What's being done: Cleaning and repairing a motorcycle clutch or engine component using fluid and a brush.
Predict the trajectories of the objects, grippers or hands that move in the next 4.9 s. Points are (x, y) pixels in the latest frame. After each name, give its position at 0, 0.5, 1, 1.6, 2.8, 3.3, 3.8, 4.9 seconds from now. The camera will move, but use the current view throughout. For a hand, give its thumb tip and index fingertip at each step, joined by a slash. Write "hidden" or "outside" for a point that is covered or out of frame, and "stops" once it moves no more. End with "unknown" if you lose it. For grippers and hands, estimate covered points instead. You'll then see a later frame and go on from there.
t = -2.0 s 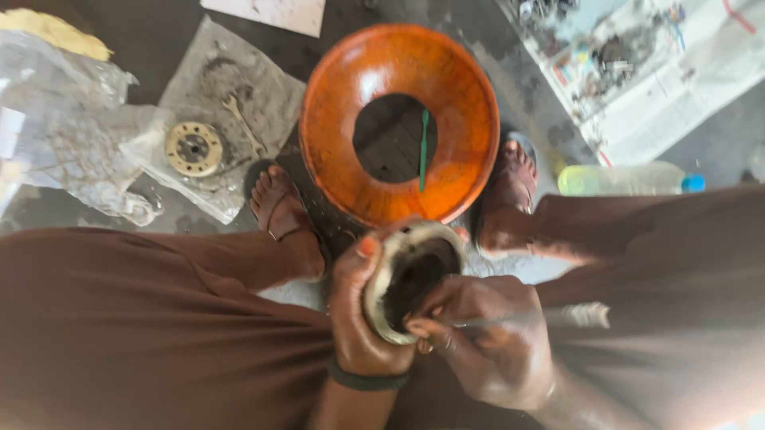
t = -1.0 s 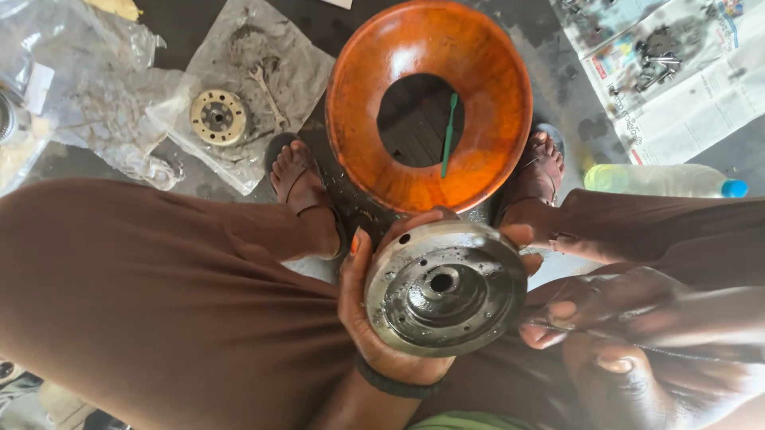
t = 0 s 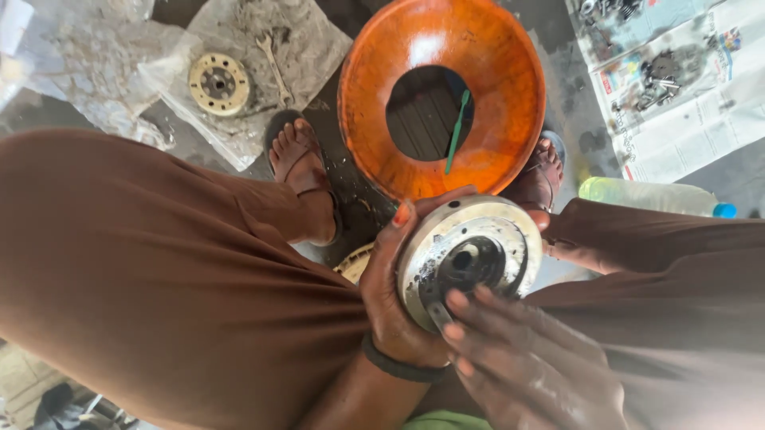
round metal clutch housing: (469, 263) (474, 247) (471, 243) (404, 200) (460, 84) (448, 99) (460, 100) (438, 85)
green toothbrush: (457, 131) (457, 131) (457, 131) (457, 131) (485, 94) (452, 146) (512, 104) (508, 136)
thin metal hacksaw blade: (445, 319) (447, 298) (449, 277) hidden hidden hidden hidden hidden
left hand: (399, 209)/(483, 198) (406, 215)/(463, 201) (449, 231)/(450, 195) (334, 179)/(390, 161) (390, 38)/(462, 20) (379, 48)/(450, 14) (388, 51)/(466, 16) (392, 46)/(435, 22)
right hand: (450, 351)/(462, 357) (463, 337)/(483, 340) (477, 307)/(486, 302) (452, 139)/(458, 131) (484, 194)/(485, 131) (513, 238)/(484, 163) (525, 214)/(528, 128) (526, 201)/(526, 157)

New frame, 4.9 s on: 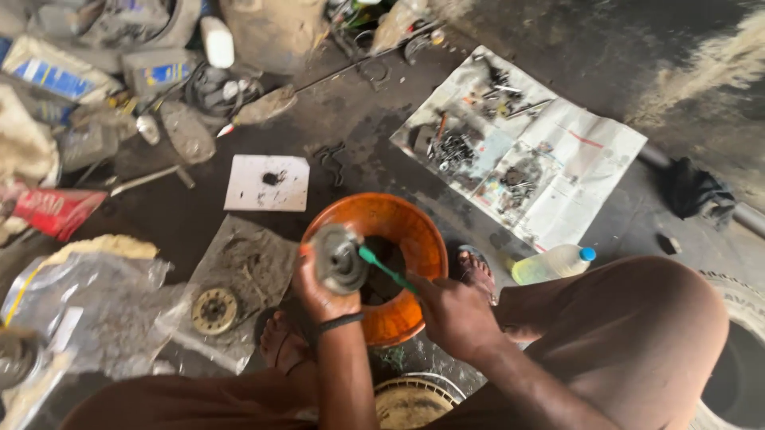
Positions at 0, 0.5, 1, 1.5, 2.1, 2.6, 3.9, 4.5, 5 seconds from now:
round metal clutch housing: (338, 258) (304, 264) (342, 264) (366, 245) (372, 265) (369, 256) (368, 239) stops
green toothbrush: (388, 270) (343, 275) stops
plastic bottle with blue cap: (552, 264) (552, 264) (552, 264) (578, 171) (482, 257) (495, 250) (507, 244) (501, 256) (506, 248)
left hand: (301, 251)/(325, 228) (256, 278)/(293, 244) (284, 263)/(331, 238) (325, 249)/(355, 220) (338, 259)/(365, 246) (341, 249)/(359, 239) (378, 248)/(363, 228) (368, 236)/(360, 222) (354, 234)/(353, 220)
right hand: (426, 304)/(411, 277) (555, 297)/(565, 286) (528, 300)/(582, 295) (564, 204)/(555, 144) (469, 267)/(435, 221) (475, 273)/(446, 219) (483, 279)/(454, 219) (472, 284)/(452, 224) (482, 273)/(457, 216)

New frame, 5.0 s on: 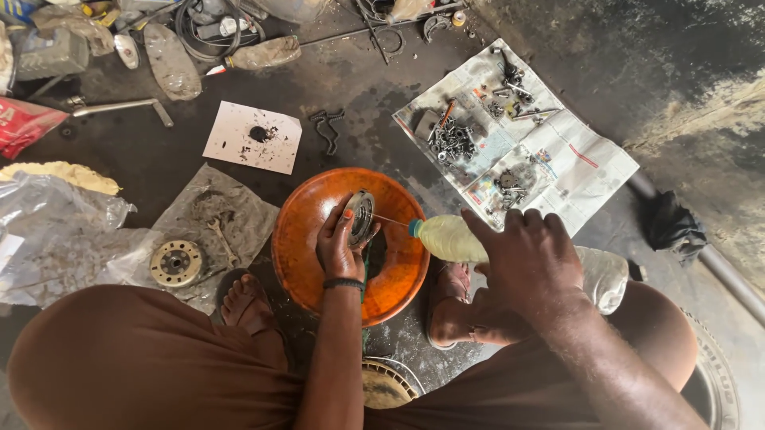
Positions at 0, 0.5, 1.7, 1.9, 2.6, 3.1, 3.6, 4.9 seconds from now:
round metal clutch housing: (360, 219) (359, 211) (367, 222) (368, 221) (366, 226) (366, 209) (370, 238) (328, 229)
plastic bottle with blue cap: (520, 257) (526, 255) (553, 258) (548, 262) (527, 252) (478, 208) (468, 226) (466, 214)
left hand: (350, 210)/(350, 195) (381, 219)/(356, 188) (391, 235)/(345, 191) (375, 225)/(347, 195) (334, 219)/(357, 204) (310, 215)/(358, 174) (311, 251)/(351, 194) (306, 214)/(307, 199)
right hand: (480, 275)/(466, 212) (485, 274)/(469, 204) (501, 278)/(485, 209) (495, 282)/(478, 213) (486, 273)/(468, 204) (475, 244)/(485, 182) (453, 232)/(481, 222) (345, 283)/(336, 272)

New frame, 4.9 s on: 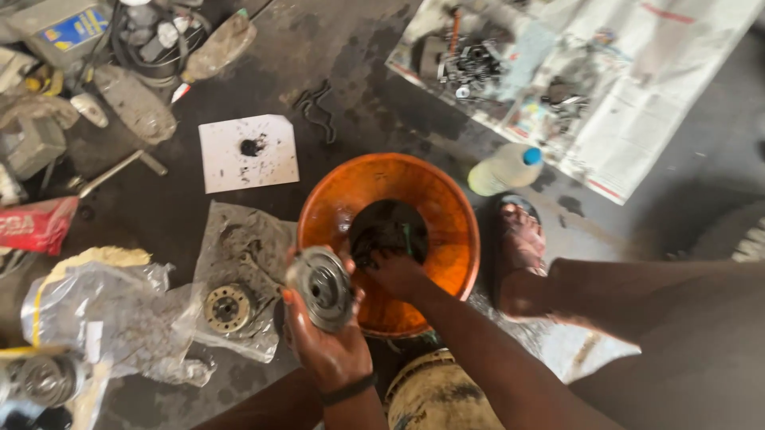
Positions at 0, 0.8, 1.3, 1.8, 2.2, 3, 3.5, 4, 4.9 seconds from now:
round metal clutch housing: (320, 288) (272, 291) (264, 316) outside outside (314, 419) (314, 419) (315, 421) outside
thin metal hacksaw blade: hidden (360, 236) (373, 322) outside outside hidden hidden hidden hidden
left hand: (282, 293)/(289, 253) (226, 325)/(236, 265) (199, 375)/(215, 294) outside/(235, 355) outside/(243, 370) outside/(288, 339) outside/(285, 343) outside/(287, 345) outside/(243, 373)
right hand: (385, 280)/(372, 271) (369, 203)/(371, 195) (355, 359)/(347, 352) outside outside outside outside outside outside

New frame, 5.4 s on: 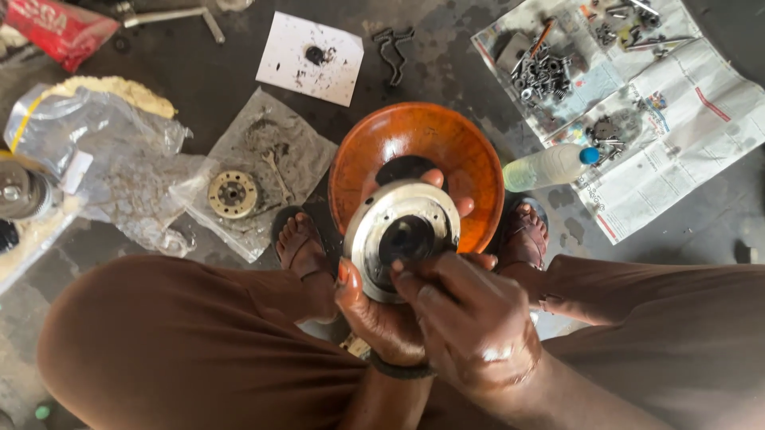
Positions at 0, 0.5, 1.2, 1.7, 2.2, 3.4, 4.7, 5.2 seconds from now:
round metal clutch housing: (402, 239) (408, 239) (402, 240) (409, 231) (405, 228) (405, 219) (407, 241) (398, 235)
left hand: (331, 268)/(366, 177) (337, 264)/(373, 179) (340, 260)/(373, 183) (342, 258)/(384, 180) (345, 261)/(379, 184) (348, 271)/(386, 197) (345, 260)/(391, 193) (413, 257)/(351, 219)

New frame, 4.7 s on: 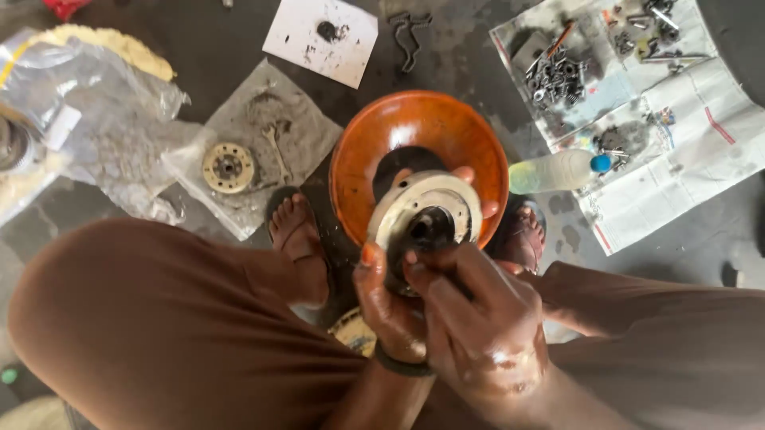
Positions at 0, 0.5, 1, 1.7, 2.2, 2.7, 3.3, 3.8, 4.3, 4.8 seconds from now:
round metal clutch housing: (424, 229) (416, 222) (427, 233) (422, 228) (434, 237) (455, 241) stops
thin metal hacksaw blade: hidden hidden hidden (589, 292) (591, 241) (593, 197) (556, 225) (559, 227) (552, 218) (545, 228)
left hand: (359, 244)/(410, 178) (430, 246)/(367, 202) (365, 247)/(412, 181) (341, 237)/(405, 162) (348, 245)/(418, 169) (379, 229)/(449, 175) (382, 228)/(440, 179) (385, 230)/(444, 186) stops
right hand: (430, 270)/(414, 263) (435, 271)/(411, 250) (440, 269)/(419, 256) (587, 273)/(601, 266) (748, 283)/(700, 241) (481, 238)/(503, 210) (451, 244)/(475, 226) (452, 245)/(476, 230) (451, 242)/(477, 225) (449, 246)/(473, 235)

